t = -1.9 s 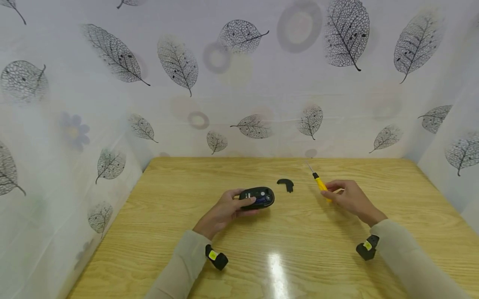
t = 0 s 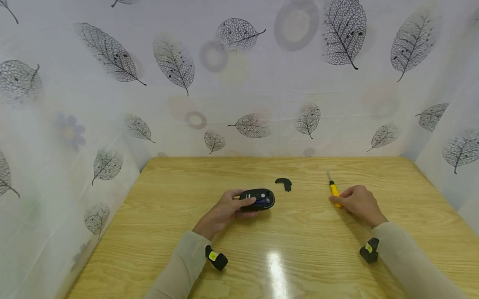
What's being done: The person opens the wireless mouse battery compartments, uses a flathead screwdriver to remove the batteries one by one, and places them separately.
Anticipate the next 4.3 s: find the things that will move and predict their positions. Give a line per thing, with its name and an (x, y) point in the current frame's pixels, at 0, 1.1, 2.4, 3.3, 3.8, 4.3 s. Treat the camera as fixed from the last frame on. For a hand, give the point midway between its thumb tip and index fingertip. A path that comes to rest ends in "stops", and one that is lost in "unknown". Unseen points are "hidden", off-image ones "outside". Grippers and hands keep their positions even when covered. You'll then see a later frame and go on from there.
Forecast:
right hand: (335, 202) (321, 185) (275, 196) (274, 199) stops

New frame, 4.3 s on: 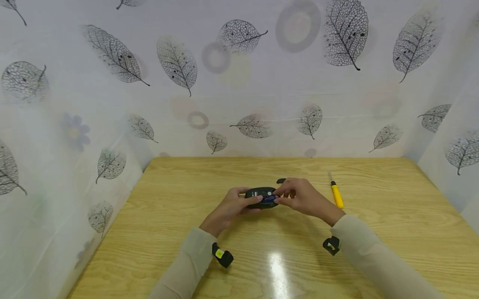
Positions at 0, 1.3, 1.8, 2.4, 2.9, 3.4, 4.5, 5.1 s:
black wireless mouse: (263, 197) (259, 198) (257, 198) (258, 198) (258, 198) (258, 199) (256, 206) (253, 209)
blue battery: (269, 199) (290, 186) (303, 185) (309, 188) stops
left hand: (260, 195) (256, 197) (255, 196) (255, 197) (255, 197) (255, 198) (252, 202) (251, 206)
right hand: (275, 200) (296, 185) (309, 184) (315, 186) (316, 188) (315, 189) (317, 184) (314, 187)

